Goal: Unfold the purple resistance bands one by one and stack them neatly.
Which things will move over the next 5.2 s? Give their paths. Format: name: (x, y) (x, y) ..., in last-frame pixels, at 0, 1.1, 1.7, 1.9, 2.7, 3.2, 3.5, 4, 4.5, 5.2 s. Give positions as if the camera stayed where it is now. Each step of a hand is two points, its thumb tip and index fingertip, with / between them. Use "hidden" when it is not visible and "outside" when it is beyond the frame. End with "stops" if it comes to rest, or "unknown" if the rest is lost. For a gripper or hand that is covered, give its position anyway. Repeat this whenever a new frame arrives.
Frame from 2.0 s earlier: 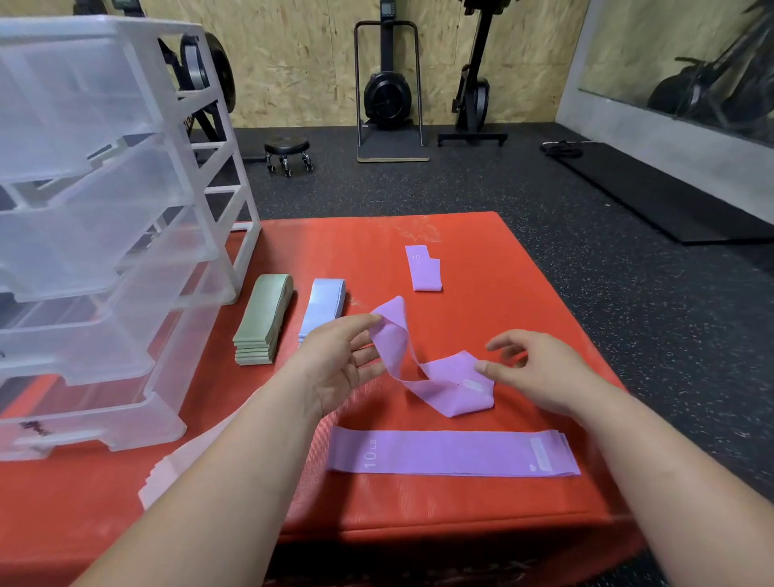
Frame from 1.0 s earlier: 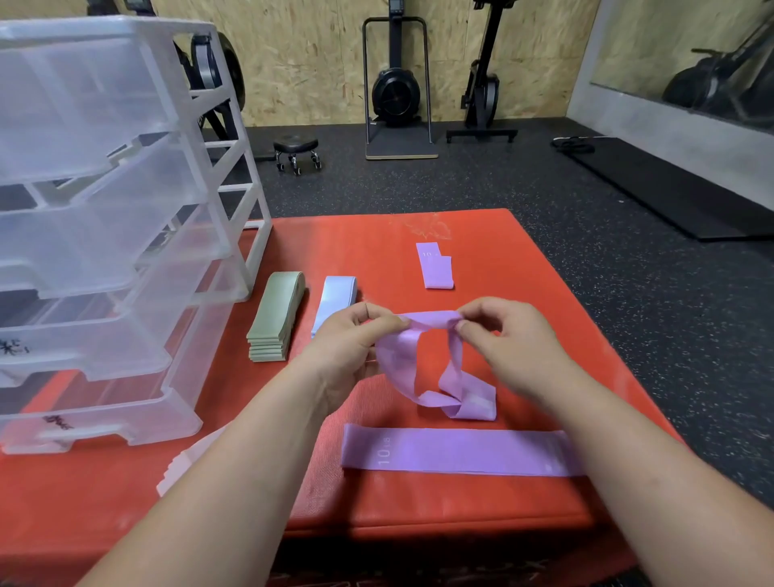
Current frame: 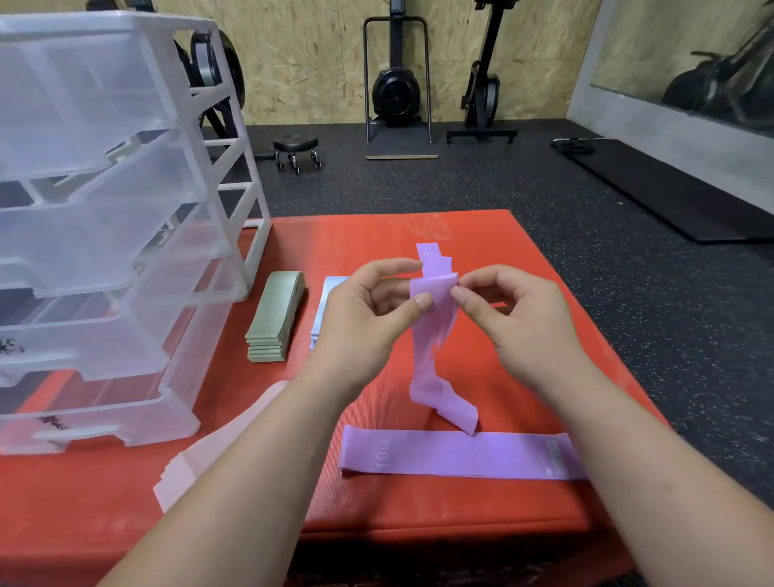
purple resistance band: (429, 351) (412, 322) (424, 317) (440, 314) (436, 324) (439, 328) (443, 334) (429, 320) (402, 344) (414, 316)
left hand: (424, 301)/(417, 270) (340, 268)/(342, 268) (329, 280)/(330, 285) (347, 282)/(347, 284) (341, 282)/(342, 285) (347, 287)/(348, 292) (380, 289)/(381, 292) (402, 293)/(405, 295) (390, 285)/(393, 287) (319, 298)/(321, 299)
right hand: (457, 293)/(458, 289) (473, 362)/(483, 354) (507, 322)/(490, 320) (511, 304)/(497, 321) (539, 339)/(514, 334) (514, 356)/(511, 329) (511, 355)/(502, 345) (455, 321)/(436, 349) (408, 381)/(395, 362) (497, 303)/(494, 295)

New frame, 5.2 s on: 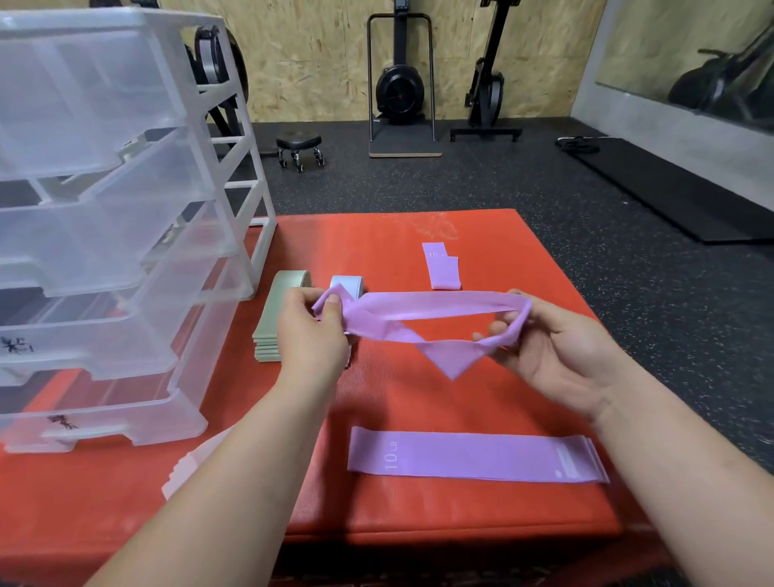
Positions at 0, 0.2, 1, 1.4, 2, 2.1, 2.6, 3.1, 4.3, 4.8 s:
purple resistance band: (423, 317) (422, 319) (452, 317) (447, 324) (463, 332) (466, 336) (483, 355) (482, 420) (475, 455) (469, 455)
left hand: (327, 298)/(330, 300) (327, 297)/(331, 296) (339, 303)/(344, 305) (340, 301)/(345, 304) (349, 306)/(355, 317) (351, 310)/(358, 320) (375, 331)/(375, 336) (364, 391)/(355, 398) (375, 472)/(390, 415) (396, 437)/(402, 386)
right hand: (508, 305)/(505, 296) (492, 342)/(492, 308) (550, 297)/(552, 298) (540, 327)/(534, 334) (564, 325)/(559, 352) (564, 335)/(563, 350) (581, 362)/(581, 363) (588, 410)/(600, 406) (593, 495)/(563, 436) (541, 424)/(531, 381)

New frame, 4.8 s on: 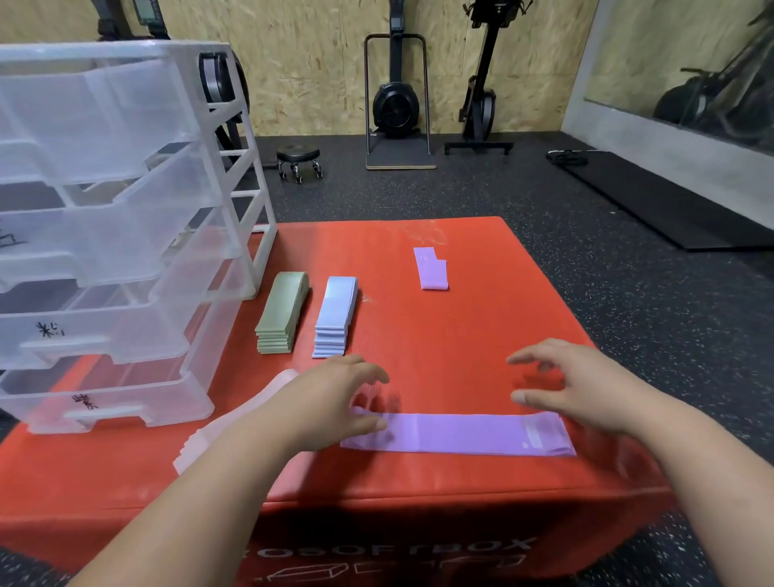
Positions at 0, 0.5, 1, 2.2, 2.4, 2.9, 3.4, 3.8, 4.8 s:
purple resistance band: (431, 270) (431, 270) (440, 322) (453, 344) (460, 334) (447, 302) (461, 305) (463, 342) (453, 426)
left hand: (385, 415)/(391, 372) (415, 377)/(412, 347) (418, 369)/(414, 341) (417, 366)/(410, 341) (419, 350)/(415, 324) (443, 318)/(430, 274) (412, 362)/(390, 341) (394, 370)/(391, 358) (353, 419)/(356, 399)
right hand: (514, 403)/(507, 366) (415, 314)/(428, 293) (443, 339)/(466, 345) (463, 333)/(461, 332) (461, 301)/(455, 300) (442, 301)/(450, 266) (507, 271)/(512, 242) (552, 323)/(559, 296) (542, 428)/(549, 404)

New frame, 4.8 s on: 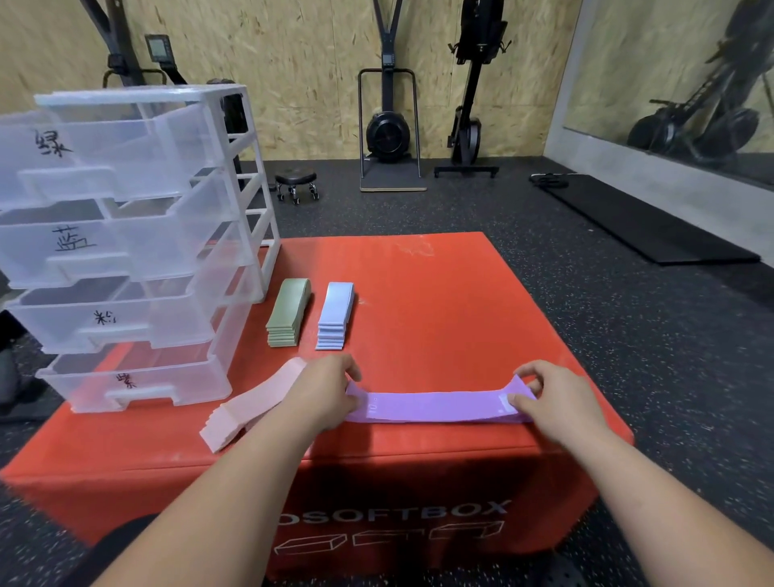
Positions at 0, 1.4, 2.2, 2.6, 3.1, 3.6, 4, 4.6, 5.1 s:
stack of purple resistance bands: (438, 415) (438, 415) (444, 407) (440, 406) (406, 396) (372, 404) (378, 407) (388, 385) (378, 390)
left hand: (352, 395)/(355, 378) (367, 421)/(373, 384) (453, 369)/(450, 362) (458, 372)/(439, 356) (408, 359)/(403, 338) (322, 399)/(322, 377) (337, 390)/(351, 382) (371, 413)/(357, 391) (358, 414)/(336, 390)
right hand: (510, 400)/(516, 379) (517, 408)/(528, 388) (472, 381)/(480, 353) (453, 403)/(459, 348) (421, 416)/(422, 339) (410, 421)/(392, 373) (401, 411)/(396, 392) (403, 373)/(396, 344) (395, 372)/(395, 349)

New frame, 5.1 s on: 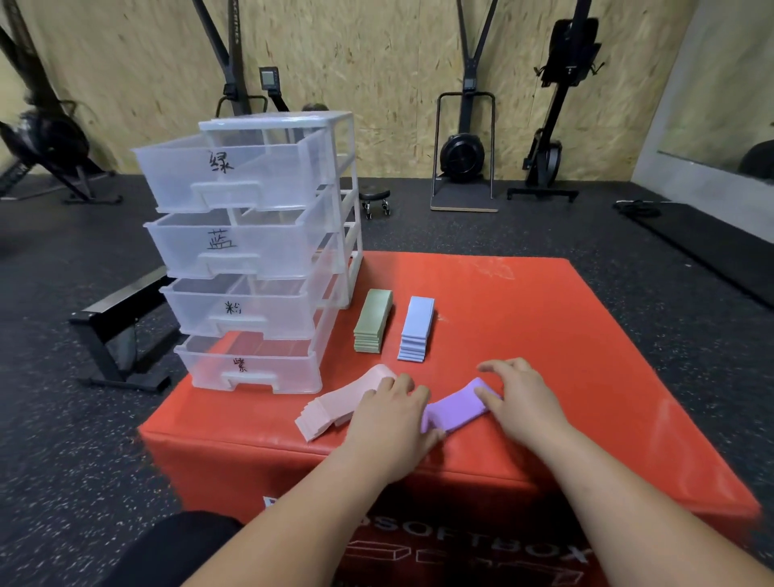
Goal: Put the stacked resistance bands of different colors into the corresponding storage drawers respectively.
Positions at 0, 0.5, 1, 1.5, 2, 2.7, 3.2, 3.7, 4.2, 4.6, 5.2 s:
stack of green resistance bands: (373, 321) (373, 321) (378, 304) (377, 312) (397, 247) (289, 211) (245, 88) (261, 176) (265, 184) (265, 167) (265, 167)
clear plastic drawer labeled 绿 (green): (236, 169) (236, 169) (236, 169) (236, 169) (236, 169) (236, 169) (236, 169) (244, 171) (247, 173) (260, 162) (256, 156)
left hand: (443, 428)/(422, 401) (383, 346)/(367, 322) (375, 308)/(372, 297) (373, 309)/(371, 307) (376, 243)/(356, 228) (252, 181)/(254, 188) (186, 185)/(152, 169) (208, 186)/(171, 175) (217, 186)/(176, 180) (241, 172)/(203, 170) (370, 241)/(369, 225)
right hand: (479, 392)/(479, 369) (418, 340)/(426, 314) (383, 292)/(391, 282) (377, 302)/(378, 285) (398, 233)/(395, 198) (269, 168)/(267, 169) (217, 56)/(222, 74) (234, 161)/(248, 168) (252, 153)/(249, 157) (305, 108)/(300, 101) (425, 272)/(425, 262)

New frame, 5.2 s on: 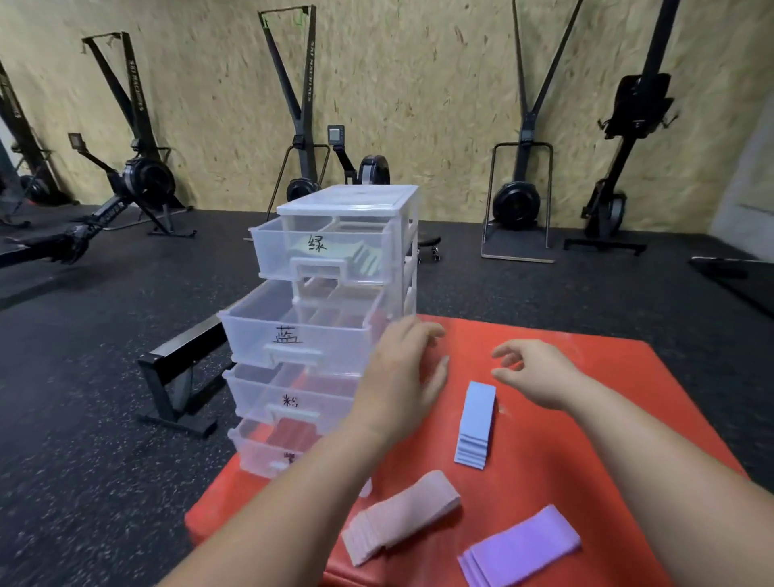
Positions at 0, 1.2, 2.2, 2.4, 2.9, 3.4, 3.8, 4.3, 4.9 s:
stack of blue resistance bands: (475, 424) (476, 428) (498, 382) (489, 367) (400, 346) (331, 294) (309, 318) (319, 331) (323, 322)
left hand: (439, 356)/(440, 338) (461, 423)/(446, 411) (490, 362)/(478, 354) (481, 348)/(471, 351) (359, 323)/(348, 327) (286, 362)/(247, 350) (292, 354)/(250, 349) (301, 348)/(253, 343) (318, 344)/(279, 335)
right hand: (493, 376)/(492, 362) (477, 408)/(487, 391) (500, 354)/(495, 334) (494, 334)/(486, 318) (390, 321)/(384, 328) (315, 287)/(323, 292) (298, 321)/(302, 326) (323, 304)/(337, 313) (398, 341)/(394, 320)

